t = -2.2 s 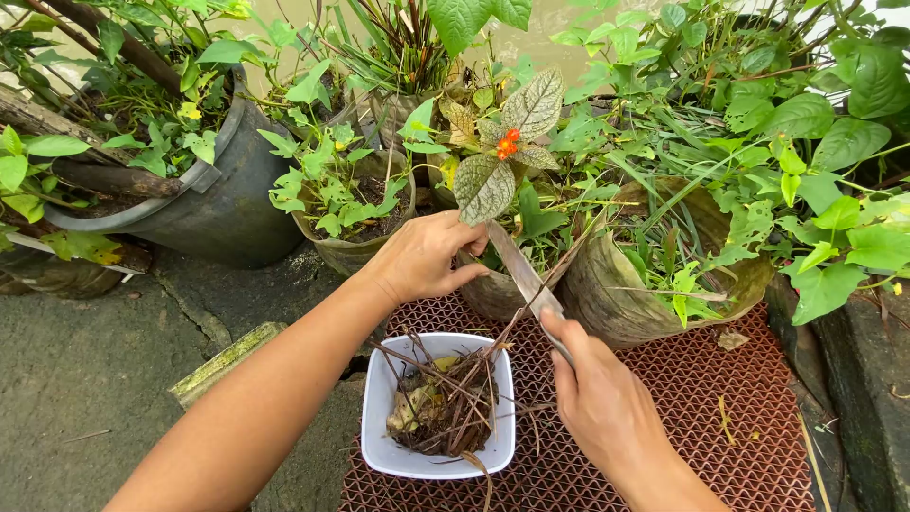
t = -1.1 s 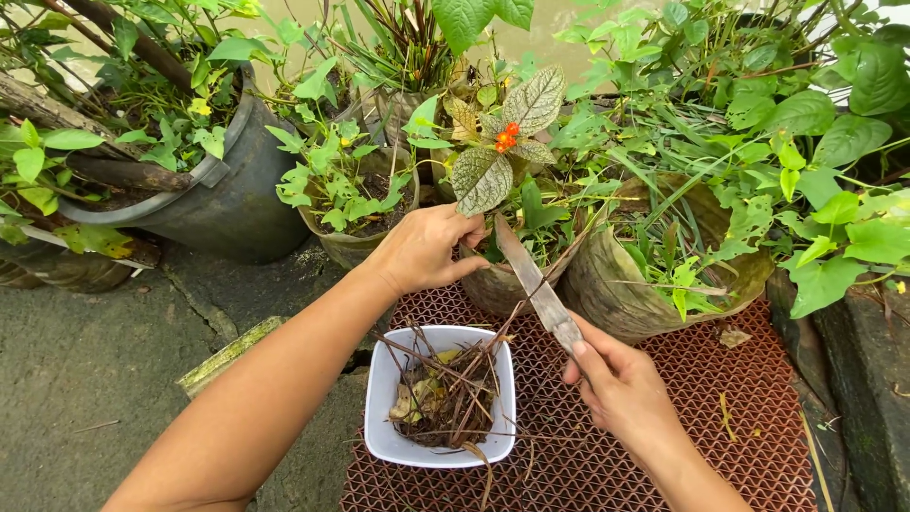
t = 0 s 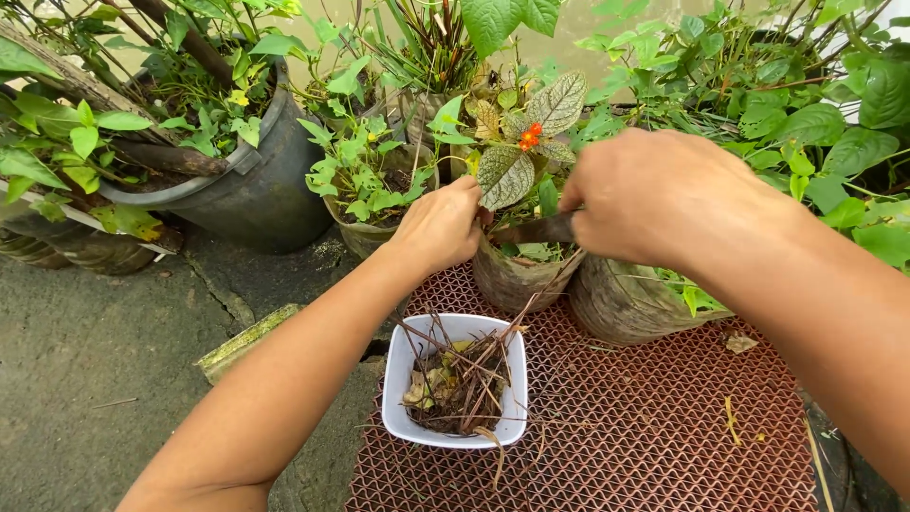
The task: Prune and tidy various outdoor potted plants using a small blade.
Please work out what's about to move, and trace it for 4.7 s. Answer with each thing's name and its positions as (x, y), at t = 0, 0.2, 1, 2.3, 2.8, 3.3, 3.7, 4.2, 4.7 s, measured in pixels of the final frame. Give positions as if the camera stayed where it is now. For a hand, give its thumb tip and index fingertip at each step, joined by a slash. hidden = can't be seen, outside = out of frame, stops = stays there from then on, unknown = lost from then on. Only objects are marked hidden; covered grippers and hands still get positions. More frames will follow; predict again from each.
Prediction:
metal knife: (557, 229) (563, 243) (584, 290) (590, 383) (625, 408) stops
bundle of long dry twigs: (493, 346) (493, 346) (493, 346) (507, 330) (519, 313) (500, 305) (491, 296) (507, 274) (498, 277)
left hand: (471, 224)/(474, 212) (473, 222)/(473, 214) (474, 235)/(483, 232) (496, 320)/(514, 292) (526, 327)/(528, 314) (514, 300)/(508, 289) (507, 281)/(505, 273) (531, 286)/(522, 272) (478, 319)/(496, 290)
right hand: (597, 220)/(568, 219) (569, 222)/(580, 217) (611, 321)/(603, 285) (594, 432)/(596, 401) (580, 345)/(565, 337) (531, 299)/(519, 283) (533, 322)/(524, 275) (517, 299)/(514, 304) (532, 264)/(516, 256)

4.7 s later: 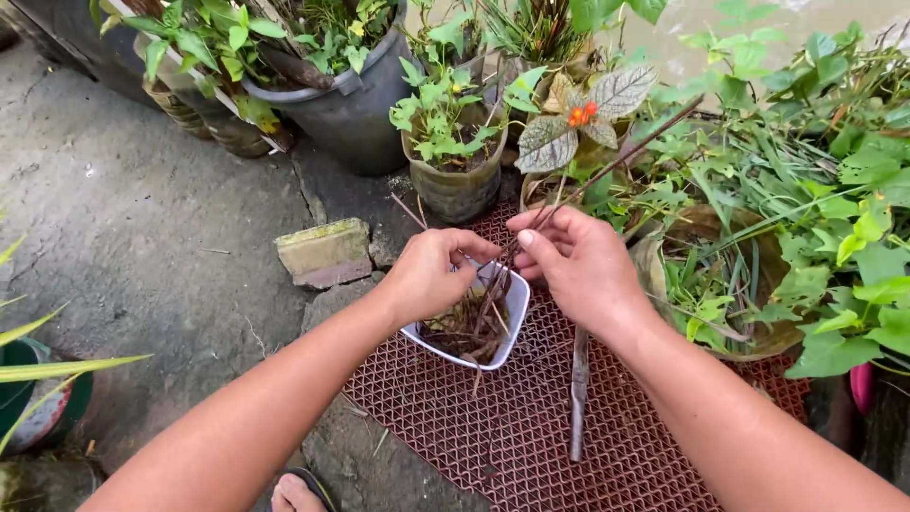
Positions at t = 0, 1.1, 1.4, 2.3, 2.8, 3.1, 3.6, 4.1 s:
bundle of long dry twigs: (512, 247) (499, 273) (496, 284) (410, 235) (419, 279) (439, 285) (436, 274) (435, 256)
left hand: (469, 270)/(494, 253) (457, 262)/(455, 265) (467, 275)/(461, 276) (384, 201)/(382, 203) (426, 267)/(420, 263) (449, 266)/(445, 264) (442, 241)/(448, 227) (413, 225)/(383, 158)
right hand: (523, 236)/(514, 226) (508, 262)/(501, 259) (506, 282)/(498, 282) (523, 279)/(517, 283) (479, 300)/(517, 328) (462, 289)/(466, 252) (462, 300)/(455, 283) (449, 280)/(445, 288)

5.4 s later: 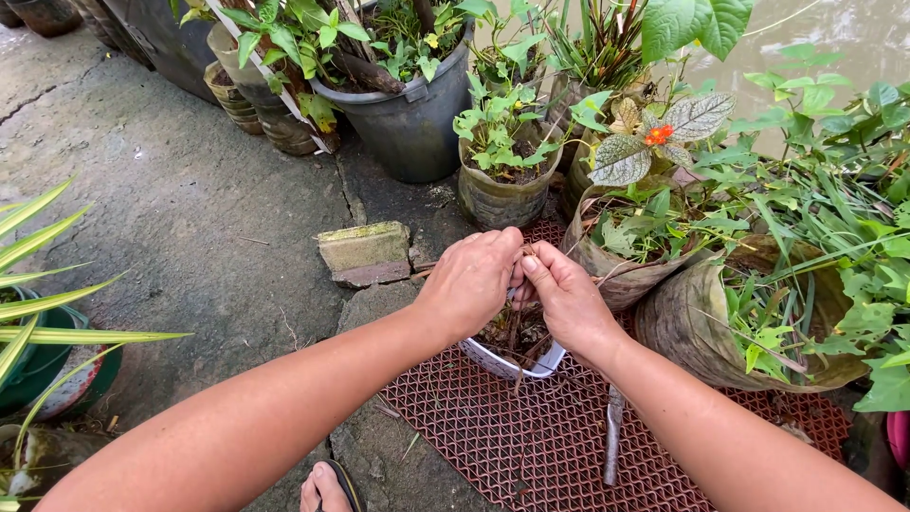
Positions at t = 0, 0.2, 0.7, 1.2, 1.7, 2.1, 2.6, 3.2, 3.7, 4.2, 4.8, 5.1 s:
bundle of long dry twigs: (518, 266) (517, 264) (518, 252) (483, 237) (454, 216) (523, 206) (532, 190) (499, 205) (501, 238) (545, 217) (504, 207) (468, 212)
left hand: (512, 255)/(505, 260) (511, 251)/(503, 252) (530, 248)/(527, 237) (470, 203)/(486, 217) (439, 178)/(454, 188) (517, 201)/(522, 196) (533, 189)/(539, 184) (477, 151)/(497, 161) (488, 173)/(505, 188) (550, 206)/(548, 214) (510, 205)/(510, 213) (472, 193)/(478, 203)
right hand: (523, 258)/(512, 275) (517, 269)/(506, 268) (529, 261)/(514, 258) (520, 285)/(513, 252) (534, 261)/(529, 254) (573, 205)/(585, 183) (549, 215)/(564, 187) (537, 228)/(536, 228) (528, 250)/(521, 249) (525, 275)/(530, 280) (557, 236)/(551, 227) (540, 277)/(533, 268)

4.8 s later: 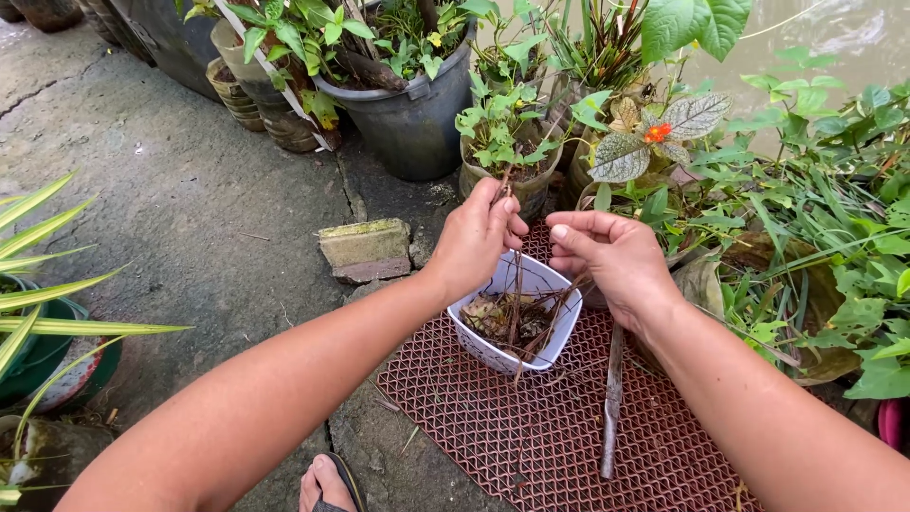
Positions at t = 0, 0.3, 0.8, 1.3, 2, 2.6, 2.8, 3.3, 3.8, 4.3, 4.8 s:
bundle of long dry twigs: (506, 202) (470, 207) (466, 249) (483, 233) (530, 241) (553, 248) (558, 244) (705, 221) (846, 231) (821, 196) (848, 282)
left hand: (512, 200)/(512, 208) (474, 189)/(480, 198) (472, 231)/(479, 239) (506, 222)/(496, 224) (540, 235)/(541, 233) (561, 209)/(561, 214) (573, 217)/(570, 222) (717, 201)/(730, 182) (860, 235)/(843, 230) (859, 256)/(839, 256) (848, 333)/(816, 327)
right hand: (558, 230)/(552, 222) (540, 272)/(533, 264) (526, 306)/(528, 285) (509, 299)/(504, 279) (542, 284)/(551, 228) (561, 268)/(561, 243) (566, 262)/(566, 242) (715, 213)/(712, 196) (826, 253)/(806, 239) outside/(898, 287) outside/(893, 288)

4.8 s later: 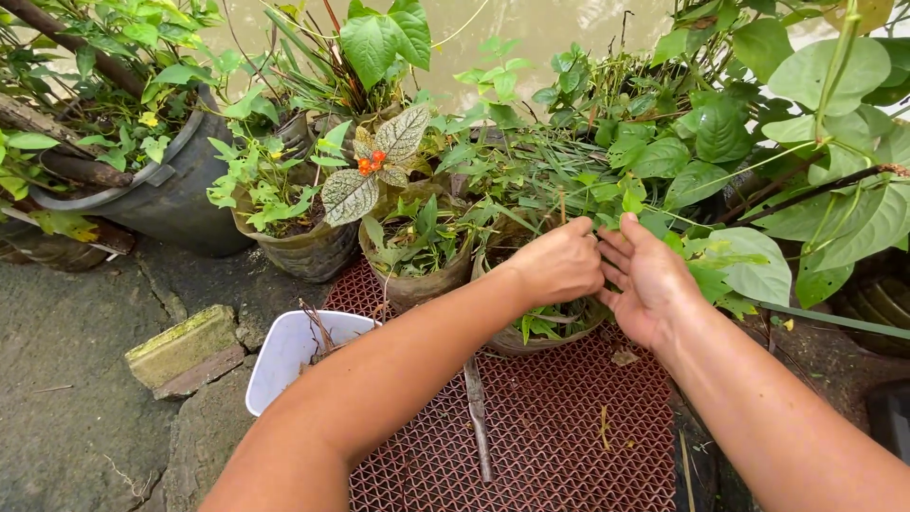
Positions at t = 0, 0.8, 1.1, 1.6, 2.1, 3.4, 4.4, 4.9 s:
thin dry brown twig: hidden hidden hidden hidden hidden (341, 320) (303, 299) (329, 278)
left hand: (583, 278)/(562, 281) (578, 305)/(565, 303) (571, 288)/(565, 289) (565, 292)/(550, 288) (570, 311)/(556, 305) (347, 289)/(364, 278) (305, 326)/(304, 321) (308, 321)/(310, 310)
right hand: (629, 216)/(598, 228) (624, 215)/(600, 226) (624, 215)/(599, 227) (619, 215)/(594, 225) (622, 216)/(597, 227) (406, 256)/(417, 232) (323, 340)/(324, 320) (309, 288)/(311, 282)

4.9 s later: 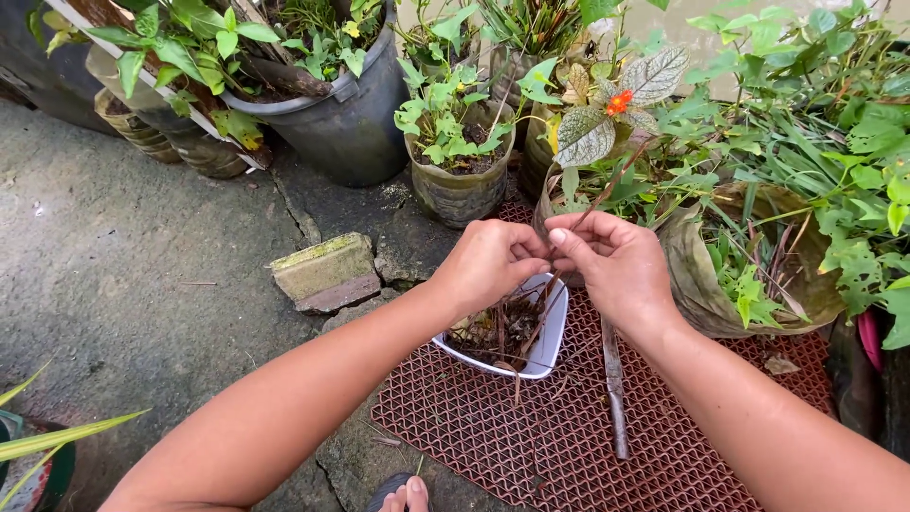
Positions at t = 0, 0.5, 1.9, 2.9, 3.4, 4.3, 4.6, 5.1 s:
thin dry brown twig: (576, 228) (603, 216) (554, 242) (568, 256) (606, 243) (779, 260) hidden hidden
left hand: (544, 268)/(542, 258) (550, 264)/(545, 258) (533, 203)/(539, 204) (561, 256)/(564, 247) (597, 224)/(598, 217) (779, 239)/(772, 250) (794, 255)/(780, 249) (767, 244)/(763, 240)
right hand: (557, 235)/(550, 228) (585, 220)/(572, 213) (563, 267)/(568, 251) (576, 259)/(568, 263) (616, 231)/(607, 223) (822, 240)/(804, 218) (816, 233)/(810, 207) (848, 213)/(826, 189)

